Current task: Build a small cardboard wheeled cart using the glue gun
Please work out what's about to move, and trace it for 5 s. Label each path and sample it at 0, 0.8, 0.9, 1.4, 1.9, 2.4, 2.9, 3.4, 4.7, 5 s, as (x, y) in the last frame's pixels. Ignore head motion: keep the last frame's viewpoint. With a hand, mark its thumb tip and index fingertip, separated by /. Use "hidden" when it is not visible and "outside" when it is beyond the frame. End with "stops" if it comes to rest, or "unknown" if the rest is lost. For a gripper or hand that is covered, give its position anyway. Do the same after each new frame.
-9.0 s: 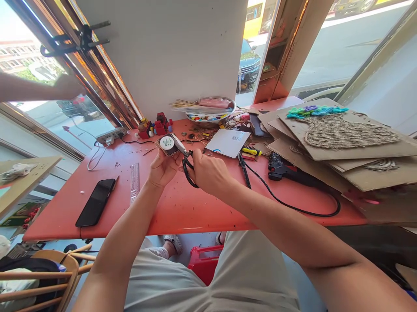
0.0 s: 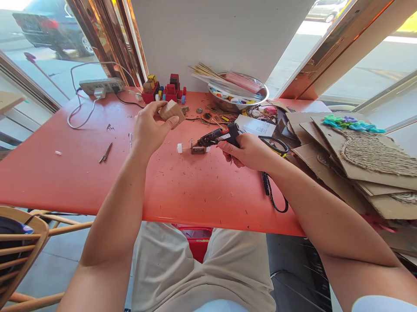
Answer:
black hot glue gun: (222, 135) (221, 135) (222, 135) (222, 136) (224, 138) (241, 129) (239, 131) (240, 130) (241, 134) (241, 135)
right hand: (210, 144)/(225, 159) (210, 142)/(225, 159) (210, 140)/(225, 158) (209, 143)/(225, 160) (210, 145)/(226, 158) (222, 135)/(234, 150) (218, 136)/(235, 153) (223, 136)/(237, 153) (222, 140)/(238, 157) (221, 140)/(237, 157)

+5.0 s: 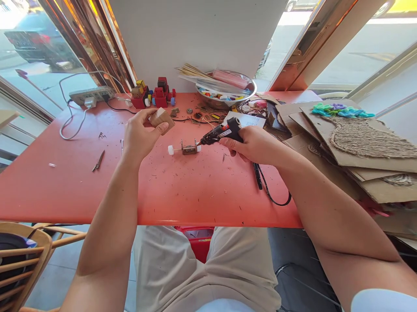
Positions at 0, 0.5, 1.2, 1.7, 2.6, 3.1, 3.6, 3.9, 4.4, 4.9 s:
folded cardboard cart cover: (162, 120) (161, 119) (162, 122) (161, 120) (173, 128) (182, 135) stops
black hot glue gun: (224, 133) (241, 143) (266, 159) (255, 138) (250, 150) (245, 137) (257, 150) stops
left hand: (165, 125)/(159, 110) (164, 125)/(157, 110) (166, 126)/(159, 113) (164, 126)/(159, 113) (176, 135)/(173, 119) (183, 145)/(185, 127) stops

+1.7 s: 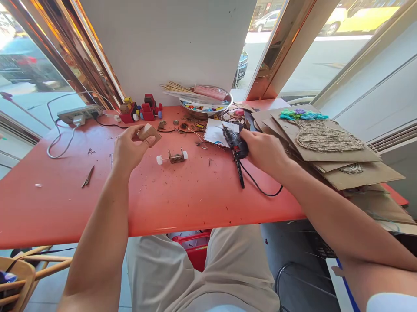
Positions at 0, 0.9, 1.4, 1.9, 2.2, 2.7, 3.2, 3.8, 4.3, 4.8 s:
folded cardboard cart cover: (149, 133) (161, 139) (170, 146) (172, 145) (172, 143) (173, 145) (171, 146) (175, 152) stops
black hot glue gun: (236, 143) (233, 154) (226, 143) (238, 154) stops
left hand: (152, 139)/(147, 127) (164, 146)/(160, 132) (172, 155)/(172, 138) (172, 153)/(173, 137) (173, 153)/(172, 136) (175, 154)/(174, 136) (174, 155)/(173, 138) (176, 160)/(177, 145) (177, 161)/(177, 146) (178, 164)/(176, 147)
right hand: (245, 147)/(234, 144) (234, 163)/(234, 154) (219, 162)/(214, 152) (194, 167)/(192, 154) (197, 165)/(195, 157) (192, 167)/(189, 155) (194, 167)/(190, 156) (192, 168)/(187, 155) (186, 164)/(181, 148) (178, 159)/(171, 151)

